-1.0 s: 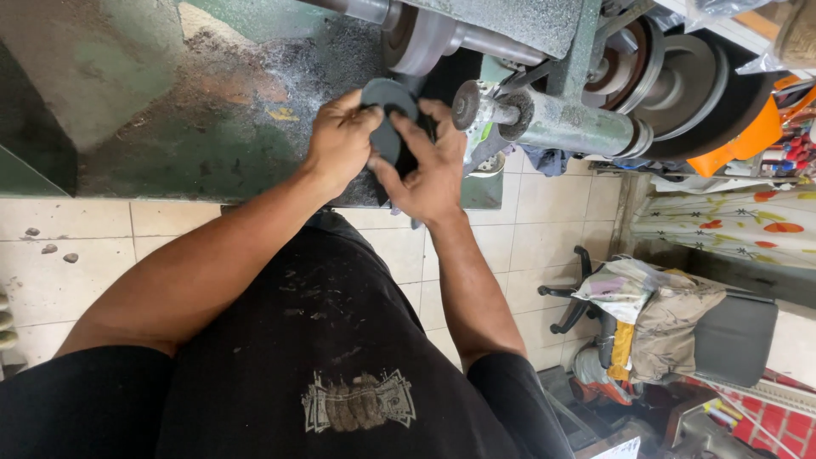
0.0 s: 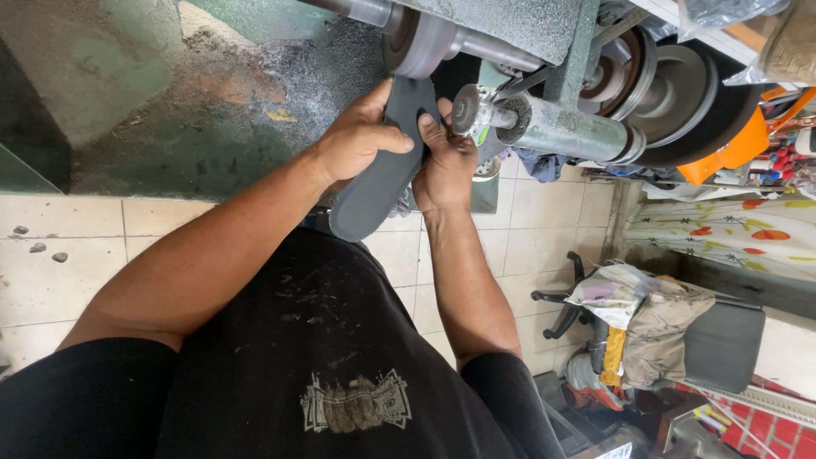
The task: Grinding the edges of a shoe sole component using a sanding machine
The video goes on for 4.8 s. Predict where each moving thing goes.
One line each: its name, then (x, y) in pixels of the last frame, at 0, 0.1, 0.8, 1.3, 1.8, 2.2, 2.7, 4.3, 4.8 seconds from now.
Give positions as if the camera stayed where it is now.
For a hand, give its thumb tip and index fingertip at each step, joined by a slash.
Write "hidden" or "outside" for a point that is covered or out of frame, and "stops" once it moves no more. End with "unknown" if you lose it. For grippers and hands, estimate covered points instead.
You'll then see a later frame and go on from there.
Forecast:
dark gray shoe sole: (385, 159) (386, 153) (385, 171) (393, 146) (389, 143) (397, 158) (400, 142) (345, 124) (394, 115)
left hand: (412, 141)/(429, 87) (408, 135)/(426, 93) (397, 143)/(414, 93) (396, 136)/(424, 84) (376, 109)/(403, 73) (361, 107)/(412, 77) (396, 148)/(410, 87) (312, 166)/(326, 112) (368, 151)/(374, 87)
right hand: (425, 117)/(439, 102) (427, 112)/(437, 98) (381, 208)/(390, 183) (394, 150)/(404, 132) (401, 146)/(406, 132) (402, 177)/(411, 164) (406, 159)/(406, 131) unknown

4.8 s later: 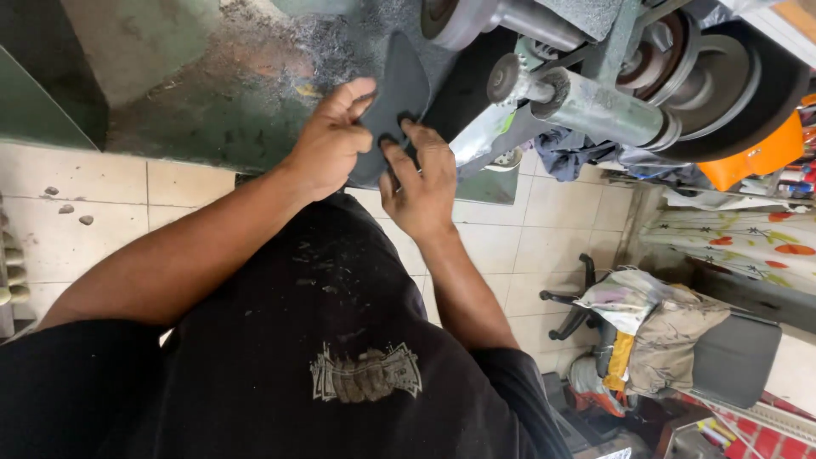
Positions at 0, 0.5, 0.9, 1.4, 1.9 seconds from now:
dark gray shoe sole: (394, 105) (394, 126) (400, 103) (404, 84) (407, 91)
left hand: (371, 141)/(376, 82) (378, 125)/(409, 84) (395, 127)/(414, 92) (406, 122)/(423, 82) (413, 139)/(413, 54)
right hand: (392, 164)/(387, 142) (405, 148)/(406, 145) (417, 117)/(414, 114) (419, 99)/(416, 91) (416, 89)/(417, 92)

